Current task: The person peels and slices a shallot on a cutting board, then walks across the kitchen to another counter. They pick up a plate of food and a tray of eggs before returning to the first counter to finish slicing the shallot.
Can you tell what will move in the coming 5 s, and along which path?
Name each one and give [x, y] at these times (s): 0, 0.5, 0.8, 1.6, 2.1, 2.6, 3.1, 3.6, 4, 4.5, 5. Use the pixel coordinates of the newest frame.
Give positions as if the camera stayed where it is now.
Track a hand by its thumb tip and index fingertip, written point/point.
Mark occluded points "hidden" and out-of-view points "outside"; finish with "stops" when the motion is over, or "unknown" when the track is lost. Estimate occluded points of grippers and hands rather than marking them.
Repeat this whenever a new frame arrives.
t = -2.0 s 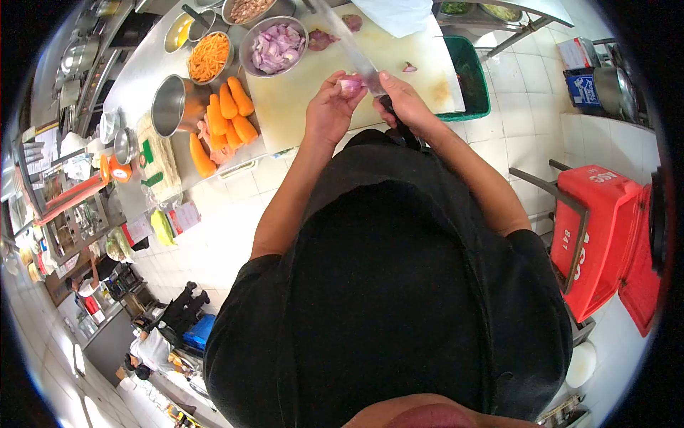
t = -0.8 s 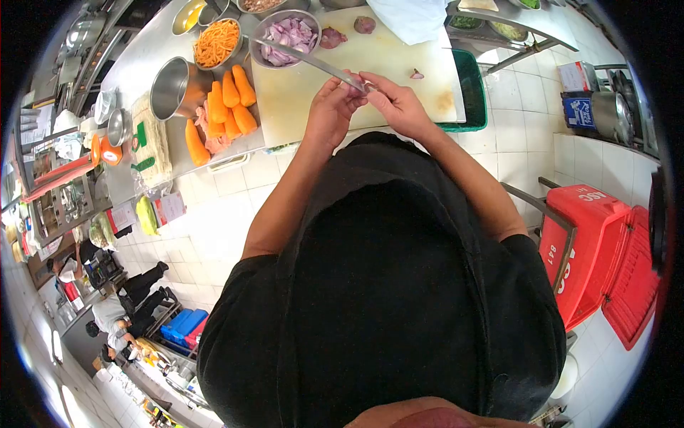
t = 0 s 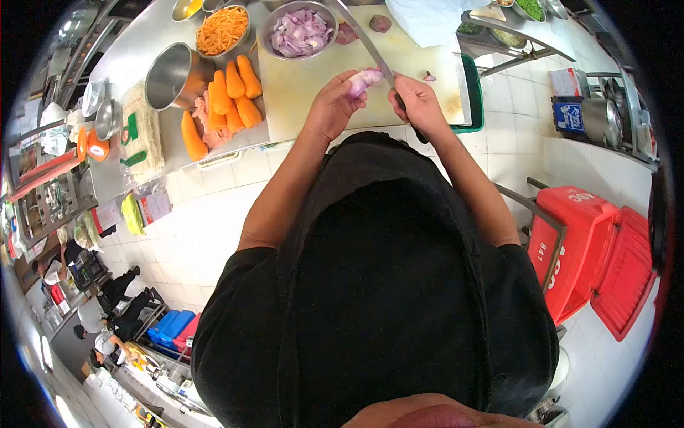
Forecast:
black-handled kitchen knife: [381, 62] [366, 74] [357, 62] [404, 56] [391, 58] [377, 61] [314, 82] [377, 64] [373, 74] [366, 80] [372, 112]
purple shallot: [358, 85] [348, 89] [347, 81] [357, 77] [350, 80] [340, 83] [336, 83] [332, 97] [331, 100] [339, 108] [315, 115]
pink shallot peel: hidden hidden hidden [387, 65] [376, 69] [369, 74] [368, 79] stops
left hand: [349, 80]/[360, 71] [342, 88]/[350, 77] [343, 81]/[350, 70] [351, 78]/[358, 67] [346, 79]/[353, 71] [333, 82]/[340, 76] [324, 84]/[335, 77] [323, 93]/[333, 86] [325, 98]/[331, 88] [337, 108]/[340, 94] [313, 116]/[316, 103]
right hand: [398, 77]/[394, 99] [385, 77]/[373, 95] [377, 73]/[366, 88] [417, 60]/[404, 63] [400, 62]/[391, 76] [383, 69]/[373, 71] [336, 103]/[345, 77] [387, 63]/[372, 74] [383, 98]/[401, 77] [382, 113]/[391, 87] [381, 123]/[385, 119]

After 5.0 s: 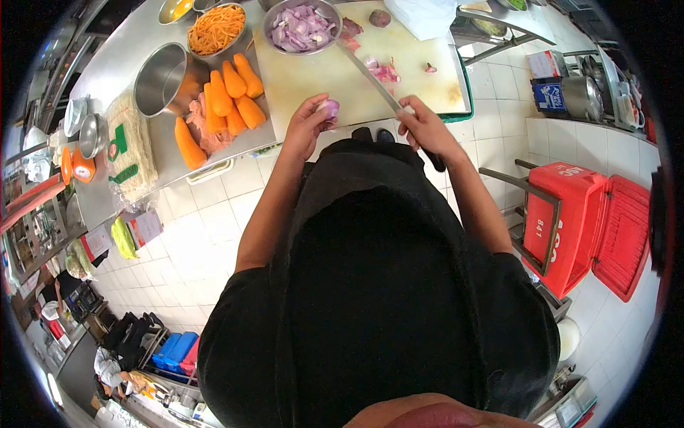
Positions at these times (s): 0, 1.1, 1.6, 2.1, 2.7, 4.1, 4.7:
black-handled kitchen knife: [391, 102] [459, 99] [466, 119] [464, 107] [404, 47] [404, 47] [398, 61]
purple shallot: [328, 109] [314, 107] [312, 107] [311, 108] [312, 105] [314, 101] [319, 87]
pink shallot peel: [384, 72] [454, 69] [460, 73] hidden hidden hidden hidden
left hand: [328, 109]/[328, 96] [312, 107]/[314, 98] [309, 105]/[314, 97] [308, 106]/[312, 98] [313, 103]/[311, 96] [321, 101]/[312, 92] [331, 91]/[319, 79]
right hand: [400, 113]/[401, 109] [466, 118]/[464, 118] [480, 140]/[476, 140] [473, 120]/[470, 122] [398, 23]/[400, 18] [459, 57]/[458, 60] [428, 82]/[432, 69]

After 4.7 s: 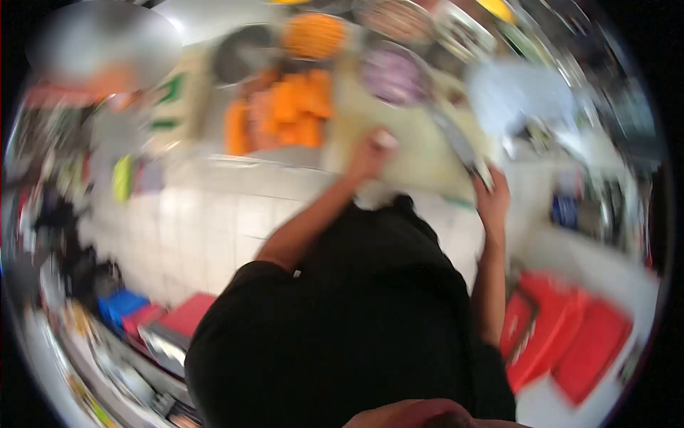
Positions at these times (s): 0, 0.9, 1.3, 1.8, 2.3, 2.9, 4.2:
black-handled kitchen knife: [462, 148] [474, 195] [468, 189] [447, 182] [439, 177] [456, 179] [444, 169]
purple shallot: [385, 139] [416, 158] [443, 155] [428, 155] [431, 154] [442, 155] [443, 157]
left hand: [393, 148]/[388, 132] [415, 158]/[411, 138] [424, 158]/[422, 141] [417, 158]/[414, 147] [421, 155]/[419, 145] [431, 152]/[428, 143] [426, 154]/[425, 147]
right hand: [479, 177]/[487, 167] [477, 232]/[480, 223] [473, 222]/[482, 196] [465, 219]/[459, 186] [453, 208]/[454, 177] [471, 220]/[470, 187] [464, 209]/[456, 175]

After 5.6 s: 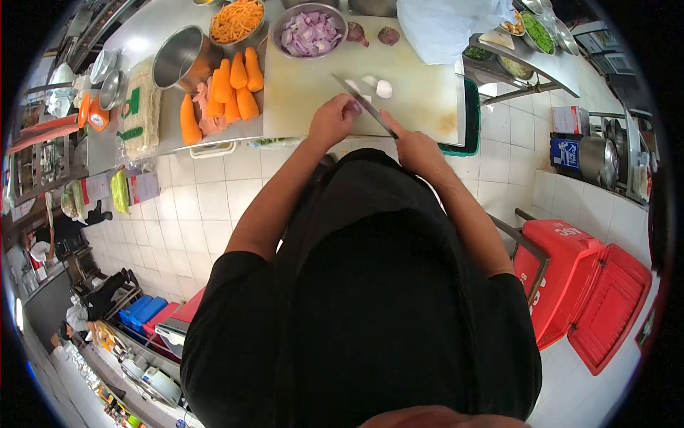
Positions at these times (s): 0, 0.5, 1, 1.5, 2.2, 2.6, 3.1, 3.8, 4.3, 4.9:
black-handled kitchen knife: [372, 111] [374, 115] [370, 113] [390, 92] [445, 102] [443, 129] [402, 122] [403, 109] [381, 112] [364, 116]
purple shallot: [356, 106] [355, 107] [354, 99] [368, 90] [368, 90] [341, 86] [308, 83] [311, 100] [313, 95] [325, 95]
left hand: [351, 111]/[352, 103] [351, 106]/[351, 102] [350, 104]/[349, 102] [345, 100]/[342, 87] [330, 54]/[330, 30] [386, 100]/[391, 94] [328, 82]/[326, 72] [320, 101]/[316, 93] [319, 96]/[316, 91] [328, 99]/[326, 94]
right hand: [405, 147]/[386, 112] [407, 153]/[389, 116] [408, 150]/[387, 114] [415, 122]/[410, 83] [460, 130]/[464, 102] [450, 166]/[448, 162] [432, 152]/[433, 157] [421, 134]/[423, 136] [400, 134]/[402, 133] [401, 148]/[379, 116]

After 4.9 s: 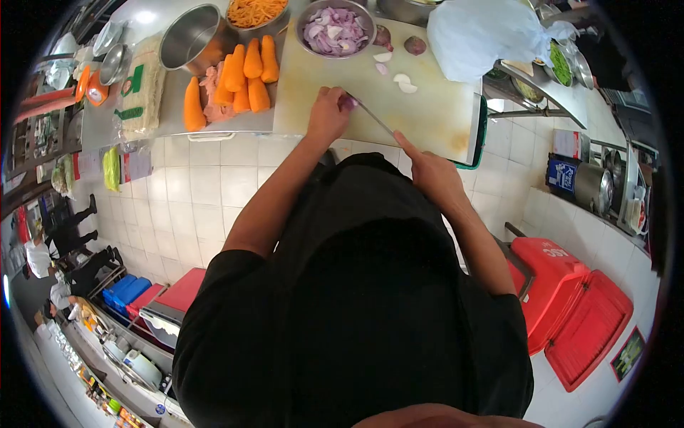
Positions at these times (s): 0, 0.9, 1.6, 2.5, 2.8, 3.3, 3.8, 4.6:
black-handled kitchen knife: [385, 128] [376, 124] [383, 126] [387, 133] [385, 126] [378, 126] [373, 129] [447, 117]
purple shallot: [348, 102] [333, 101] [338, 106] [360, 97] [355, 106] [353, 107] [357, 108] [377, 98]
left hand: [347, 103]/[345, 98] [343, 105]/[341, 97] [342, 109]/[340, 100] [354, 109]/[353, 101] [351, 111]/[352, 106] [348, 110]/[347, 106] [348, 108]/[347, 105] [356, 108]/[366, 89]
right hand: [417, 167]/[400, 131] [407, 158]/[388, 123] [413, 157]/[393, 124] [407, 155]/[396, 127] [415, 162]/[402, 130] [407, 160]/[394, 129] [399, 160]/[388, 129] [468, 153]/[467, 134]

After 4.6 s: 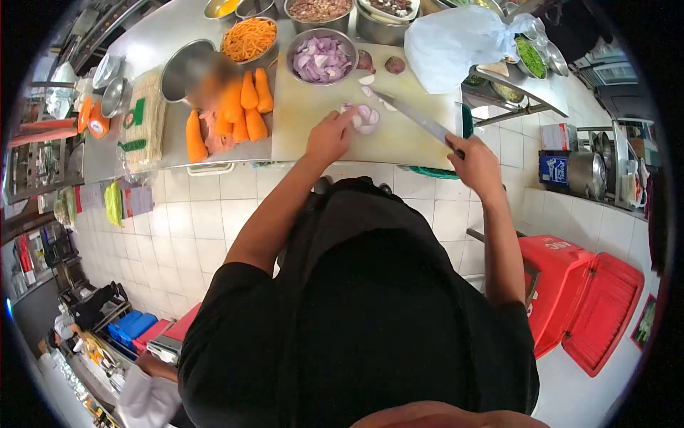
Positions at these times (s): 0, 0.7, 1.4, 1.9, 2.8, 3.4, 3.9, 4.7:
black-handled kitchen knife: [430, 126] [424, 136] [362, 155] [352, 142] [407, 109] [399, 117] hidden hidden
purple shallot: [364, 117] [362, 114] [361, 113] [352, 85] hidden hidden hidden hidden
left hand: [346, 129]/[354, 110] [358, 119]/[351, 96] [372, 118]/[368, 100] [364, 84]/[359, 68] [286, 142]/[279, 133] [258, 261]/[256, 261] [217, 267]/[217, 266] [177, 297]/[180, 298]
right hand: [453, 156]/[450, 138] [431, 169]/[435, 154] [362, 168]/[371, 151] [352, 149]/[359, 124] [424, 132]/[426, 119] [339, 122]/[335, 119] [340, 82]/[338, 77] [86, 241]/[85, 240]

